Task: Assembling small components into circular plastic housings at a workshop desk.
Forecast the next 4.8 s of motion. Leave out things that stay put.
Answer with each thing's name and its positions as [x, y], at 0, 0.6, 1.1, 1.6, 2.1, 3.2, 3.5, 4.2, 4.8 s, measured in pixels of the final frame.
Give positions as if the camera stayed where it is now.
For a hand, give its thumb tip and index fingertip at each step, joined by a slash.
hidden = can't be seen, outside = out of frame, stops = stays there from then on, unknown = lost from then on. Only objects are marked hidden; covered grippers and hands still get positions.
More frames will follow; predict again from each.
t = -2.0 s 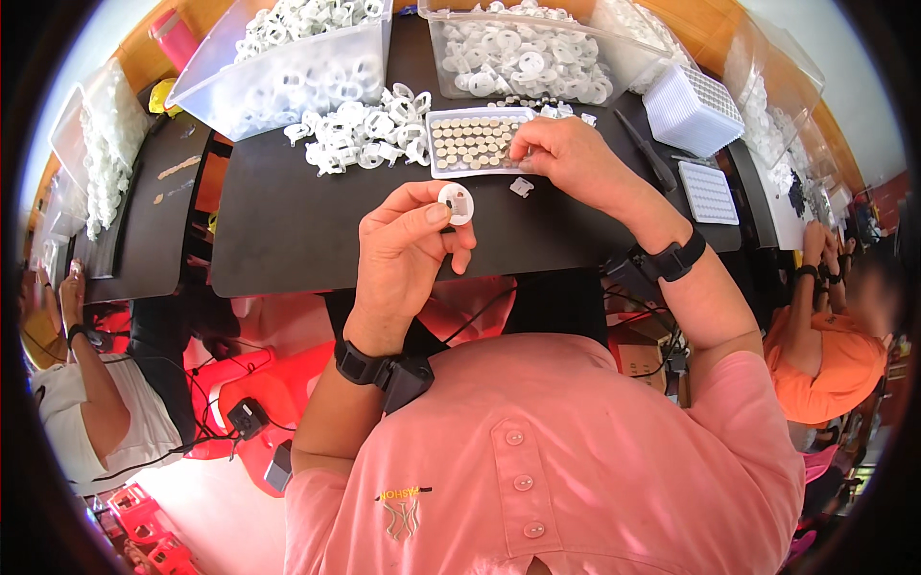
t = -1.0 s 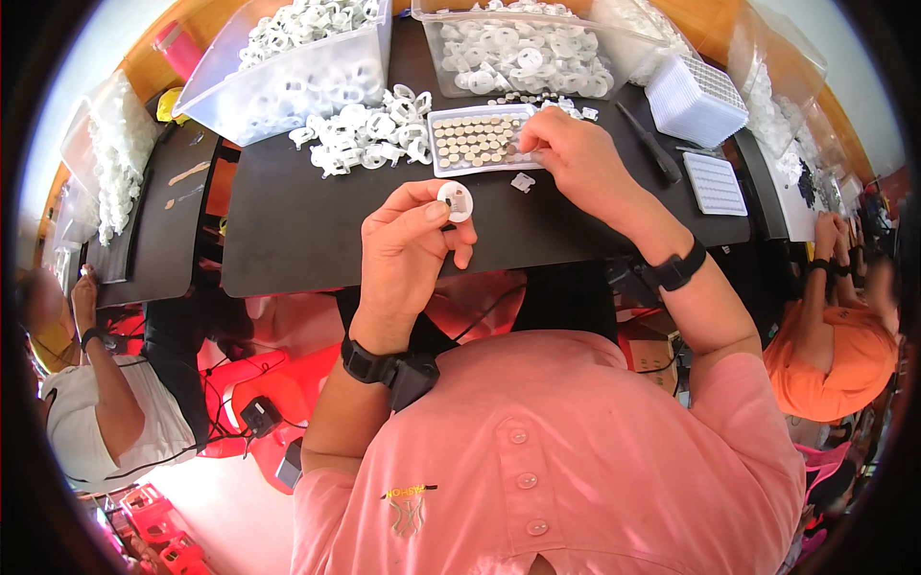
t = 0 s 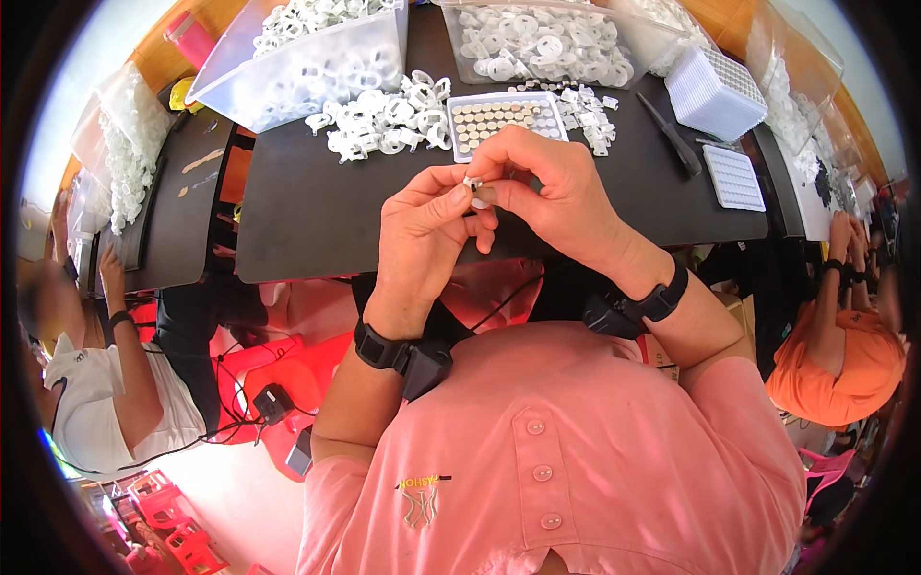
right hand: [495, 186]/[483, 175] [486, 174]/[483, 171] [486, 185]/[494, 185] [550, 138]/[560, 136] [541, 122]/[540, 120] [499, 170]/[500, 161] [494, 179]/[497, 170] [481, 182]/[487, 181] [478, 173]/[483, 172]

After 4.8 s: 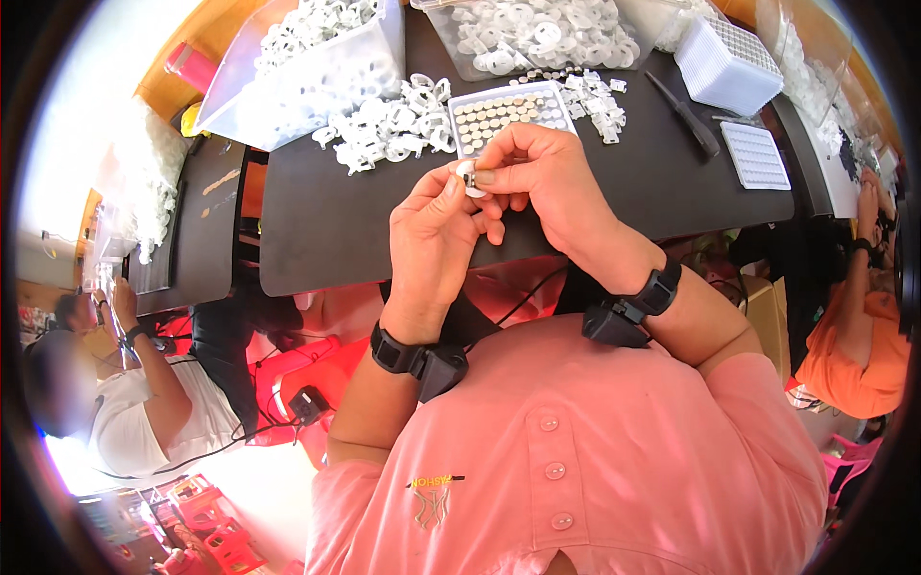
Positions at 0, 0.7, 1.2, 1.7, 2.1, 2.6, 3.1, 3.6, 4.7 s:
white circular plastic housing: [469, 178] [477, 190] [476, 194] [479, 184] [479, 190] [484, 190] [476, 193] [477, 190] [468, 192]
small white plastic battery cover: hidden hidden hidden hidden hidden [548, 162] [563, 168] [579, 174] [475, 191]
left hand: [450, 175]/[477, 164] [488, 201]/[485, 163] [495, 204]/[484, 170] [483, 195]/[485, 161] [484, 202]/[485, 164] [472, 193]/[483, 161] [451, 190]/[474, 161] [459, 197]/[473, 164] [441, 187]/[467, 163]
right hand: [479, 176]/[484, 174] [491, 188]/[496, 182] [491, 188]/[496, 185] [495, 192]/[500, 192] [495, 205]/[494, 195] [577, 176]/[573, 170] [589, 184]/[585, 180] [583, 183]/[596, 174] [473, 192]/[485, 182]

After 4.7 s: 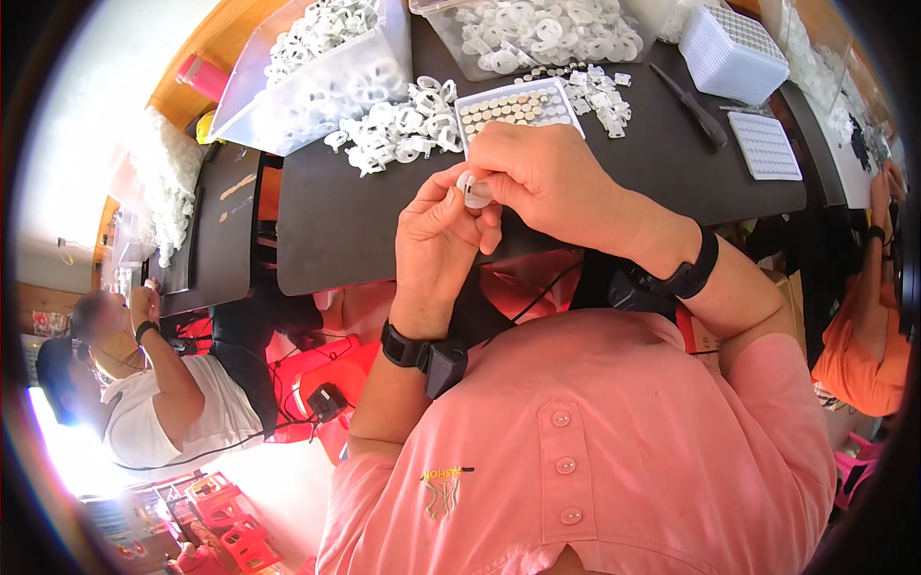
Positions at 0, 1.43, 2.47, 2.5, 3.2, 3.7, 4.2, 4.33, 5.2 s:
white circular plastic housing: hidden hidden [462, 182] [461, 181] [468, 189] [473, 191] [484, 195] [479, 195] [473, 188]
left hand: [447, 186]/[474, 162] [435, 182]/[452, 164] [431, 177]/[458, 164] [433, 178]/[459, 164] [433, 182]/[467, 167] [451, 194]/[472, 173] [463, 202]/[473, 175] [462, 201]/[468, 177] [448, 187]/[467, 172]
right hand: [477, 190]/[489, 179] outside [462, 170]/[457, 157] [464, 168]/[458, 151] [483, 206]/[463, 177] [486, 210]/[475, 176] [489, 220]/[489, 178] [497, 207]/[500, 170] [546, 116]/[544, 116]

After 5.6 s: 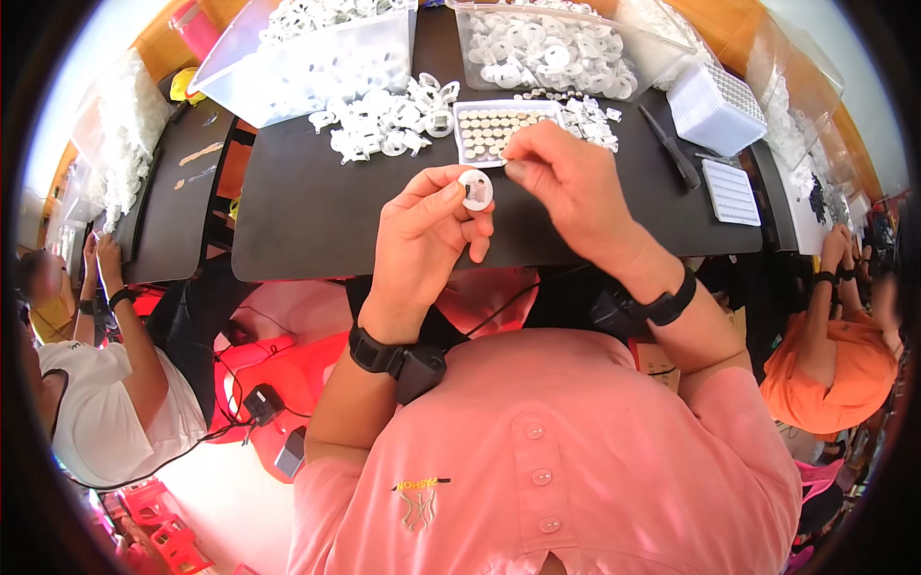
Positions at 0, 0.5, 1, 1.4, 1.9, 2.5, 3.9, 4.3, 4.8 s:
white circular plastic housing: [475, 190] [472, 192] [474, 199] [478, 201] [464, 190] [465, 190] [466, 195] [466, 196] [459, 174]
silver button cell batteries: [507, 162] [474, 190] [476, 199] [480, 200] [474, 197] [467, 193] [469, 198] [469, 199] hidden
left hand: [446, 182]/[471, 173] [456, 187]/[471, 176] [459, 194]/[471, 180] [460, 194]/[477, 180] [439, 182]/[465, 174] [433, 176]/[465, 171] [437, 184]/[465, 175] [440, 186]/[465, 179] [430, 164]/[449, 151]
right hand: [515, 167]/[519, 160] [495, 194]/[493, 192] [487, 204]/[496, 201] [487, 198]/[500, 193] [474, 194]/[487, 194] [571, 154]/[571, 145] [555, 159]/[556, 152] [553, 156]/[554, 150] [501, 236]/[509, 229]

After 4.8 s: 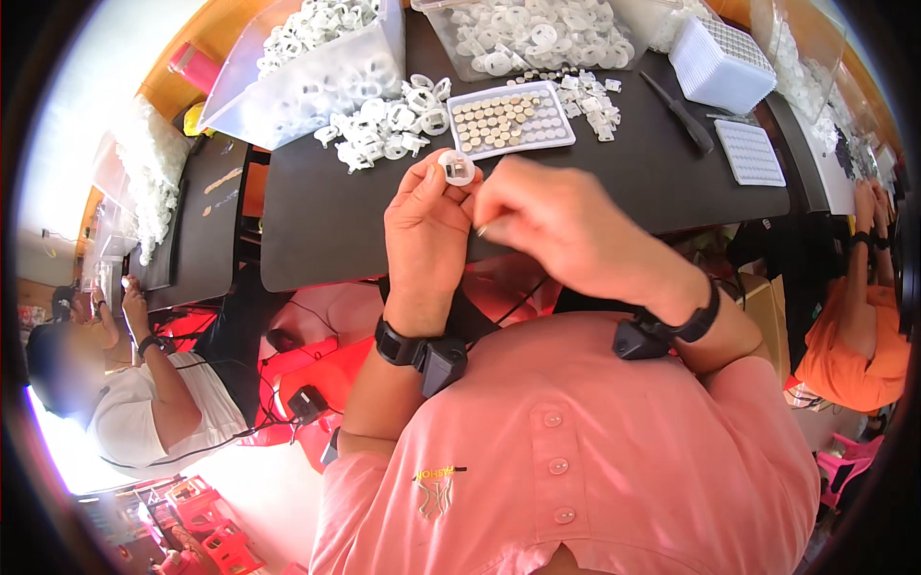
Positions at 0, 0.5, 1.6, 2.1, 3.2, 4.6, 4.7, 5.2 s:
white circular plastic housing: [456, 168] [444, 165] [459, 172] [461, 173] [464, 176] [476, 178] stops
silver button cell battery: [481, 231] [440, 250] [459, 174] [461, 174] hidden hidden hidden hidden
left hand: [425, 163]/[444, 147] [418, 165]/[440, 155] [436, 170]/[456, 157] [439, 170]/[459, 160] [446, 168]/[467, 162] [485, 188]/[479, 159] stops
right hand: [497, 225]/[502, 217] [452, 251]/[446, 242] [484, 168]/[480, 166] [477, 172]/[482, 168] [469, 170]/[477, 163] [490, 173]/[495, 174] stops

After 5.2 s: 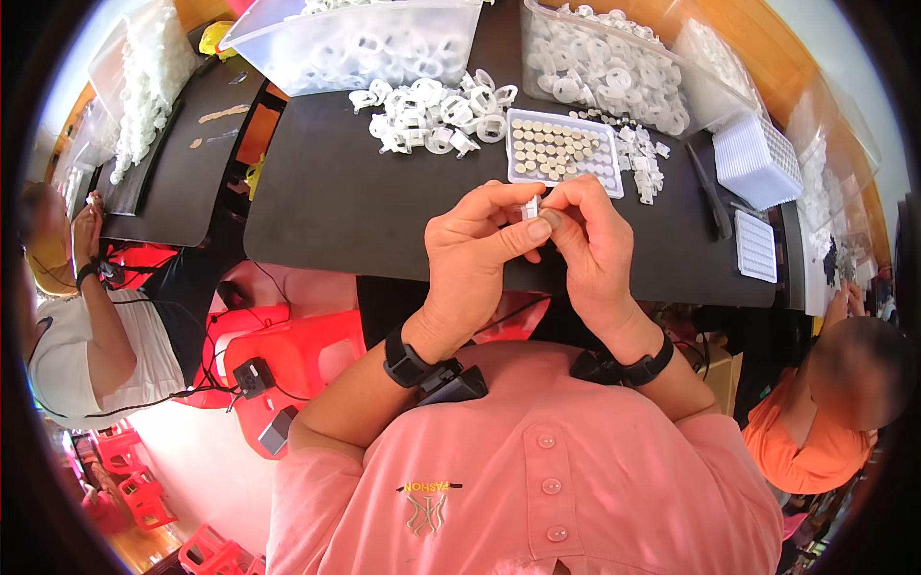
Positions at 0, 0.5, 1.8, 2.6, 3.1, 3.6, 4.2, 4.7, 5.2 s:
small white plastic battery cover: hidden hidden hidden hidden hidden [642, 205] [642, 205] [649, 210] [572, 198]
left hand: [539, 223]/[540, 189] [542, 225]/[543, 190] [553, 234]/[547, 199] [560, 233]/[544, 204] [550, 232]/[546, 196] [529, 222]/[537, 191] [511, 208]/[529, 189] [492, 203]/[519, 180] [492, 204]/[516, 185]
right hand: [551, 208]/[555, 211] [548, 217]/[552, 220] [555, 212]/[557, 216] [556, 213]/[562, 216] [563, 217]/[562, 216] [661, 219]/[661, 213] [653, 207]/[654, 198] [653, 212]/[651, 203] [582, 203]/[582, 194]

